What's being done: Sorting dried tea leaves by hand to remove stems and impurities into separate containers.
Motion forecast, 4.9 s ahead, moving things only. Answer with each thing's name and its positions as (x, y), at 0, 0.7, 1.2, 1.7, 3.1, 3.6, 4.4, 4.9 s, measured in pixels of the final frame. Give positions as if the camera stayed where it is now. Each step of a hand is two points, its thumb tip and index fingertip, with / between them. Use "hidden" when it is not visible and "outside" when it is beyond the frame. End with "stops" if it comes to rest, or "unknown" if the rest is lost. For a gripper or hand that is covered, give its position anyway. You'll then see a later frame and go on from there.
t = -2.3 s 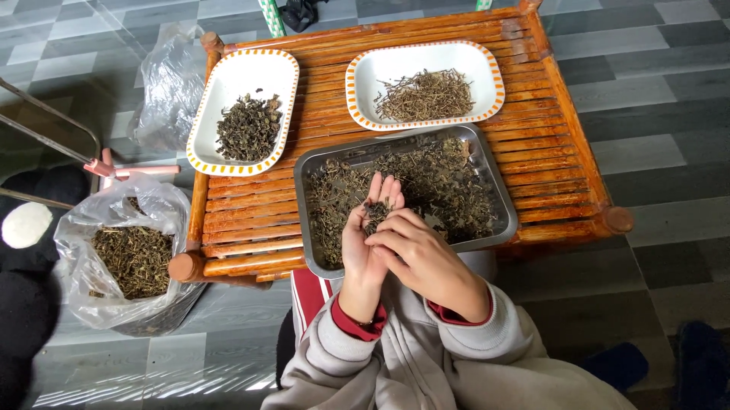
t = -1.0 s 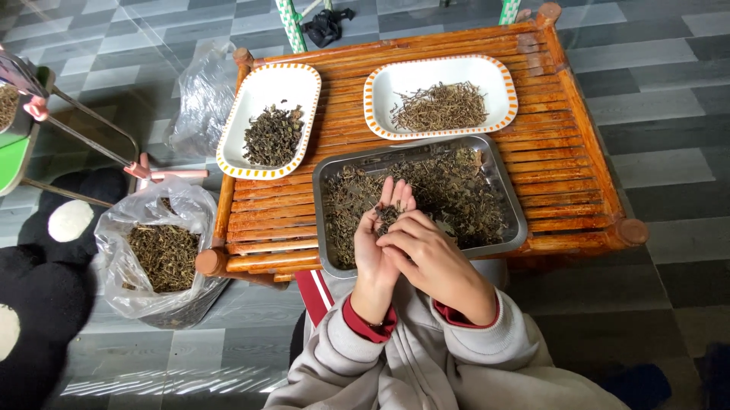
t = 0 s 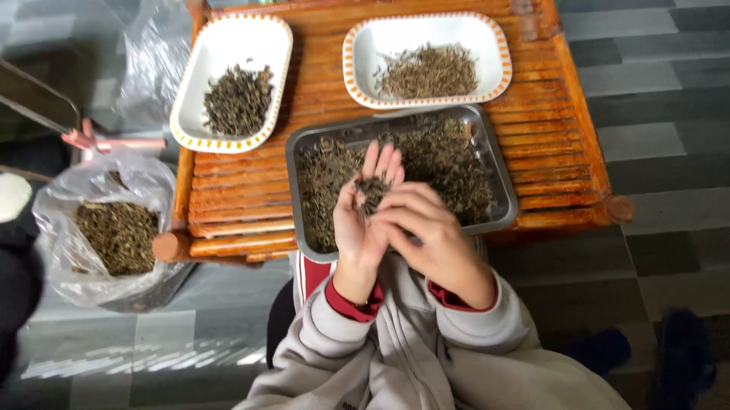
left hand: (359, 178)/(374, 147) (346, 165)/(370, 131) stops
right hand: (381, 225)/(373, 219) (390, 204)/(388, 196) (397, 197)/(395, 194) unknown

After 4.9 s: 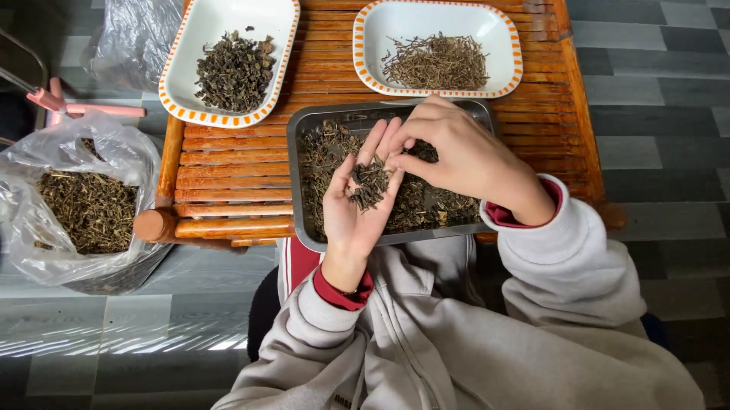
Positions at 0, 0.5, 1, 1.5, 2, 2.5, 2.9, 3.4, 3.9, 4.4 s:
left hand: (354, 155)/(382, 123) (352, 156)/(377, 123) (345, 152)/(371, 119) (354, 156)/(377, 120) (356, 162)/(373, 121) (356, 167)/(371, 121) (360, 168)/(377, 122) (367, 170)/(383, 129) (378, 171)/(385, 128) (373, 166)/(381, 127)
right hand: (389, 162)/(393, 157) (419, 91)/(417, 92) (440, 81)/(438, 81) (388, 196)/(391, 192) (385, 190)/(388, 186) (391, 189)/(387, 182) (388, 187)/(385, 180) (389, 189)/(391, 183) (405, 187)/(408, 188) (407, 188)/(406, 188)

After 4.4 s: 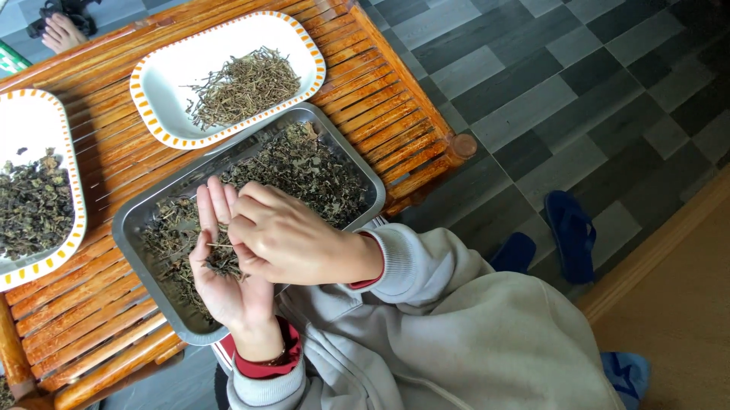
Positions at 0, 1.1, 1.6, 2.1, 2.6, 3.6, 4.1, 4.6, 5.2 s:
handful of dried tea leaves: (224, 256) (210, 263) (204, 265) (205, 270) (209, 266) (206, 264) (210, 267) (217, 266) (221, 266)
left hand: (206, 237)/(198, 191) (166, 246)/(183, 197) (160, 247)/(177, 195) (164, 250)/(184, 194) (172, 245)/(191, 191) (173, 245)/(185, 195) (179, 245)/(191, 195) (186, 243)/(204, 195) (199, 237)/(208, 218)
right hand: (245, 245)/(246, 244) (238, 57)/(242, 63) (219, 254)/(217, 247) (219, 276)/(213, 262) (213, 273)/(217, 260) unknown

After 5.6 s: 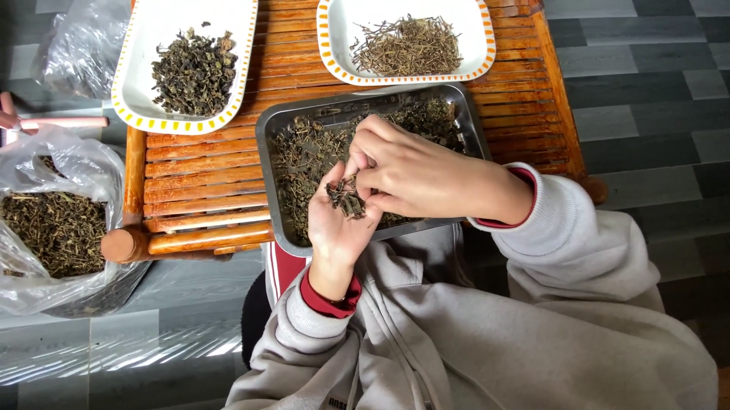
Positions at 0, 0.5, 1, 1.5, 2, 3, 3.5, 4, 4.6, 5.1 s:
left hand: (342, 164)/(355, 152) (339, 166)/(358, 153) (340, 165)/(359, 149) (342, 166)/(366, 135) (336, 160)/(364, 123) (335, 160)/(364, 141) (332, 158)/(359, 123) stops
right hand: (363, 204)/(373, 199) (369, 204)/(376, 200) (373, 202)/(383, 199) (382, 177)/(386, 174) (425, 38)/(441, 36) (350, 166)/(347, 162) (364, 174)/(360, 166) (364, 178)/(372, 171) (376, 158)/(384, 156) (385, 135)/(395, 131)

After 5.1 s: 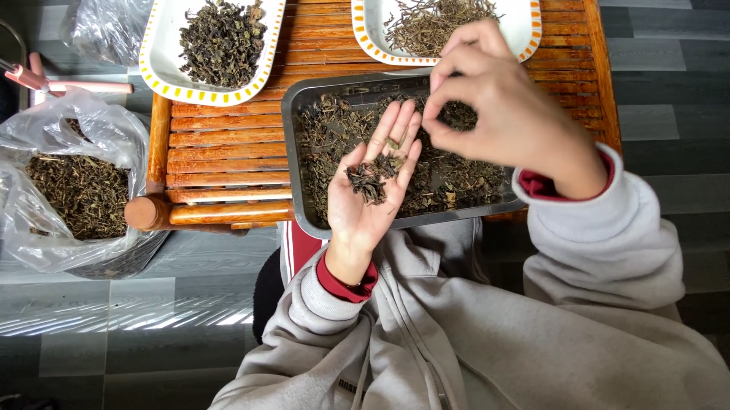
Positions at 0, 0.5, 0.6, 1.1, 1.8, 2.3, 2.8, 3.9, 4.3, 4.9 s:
left hand: (364, 144)/(396, 105) (363, 141)/(394, 103) (365, 141)/(394, 103) (364, 145)/(393, 107) (369, 157)/(393, 108) (372, 156)/(394, 118) (375, 154)/(392, 120) (373, 151)/(402, 110) stops
right hand: (420, 122)/(431, 118) (463, 19)/(461, 13) (441, 47)/(437, 51) (385, 179)/(395, 172) (380, 176)/(398, 175) (384, 165)/(402, 165) (386, 156)/(399, 163) (417, 118)/(424, 115) (412, 120)/(416, 109) outside/(477, 7)

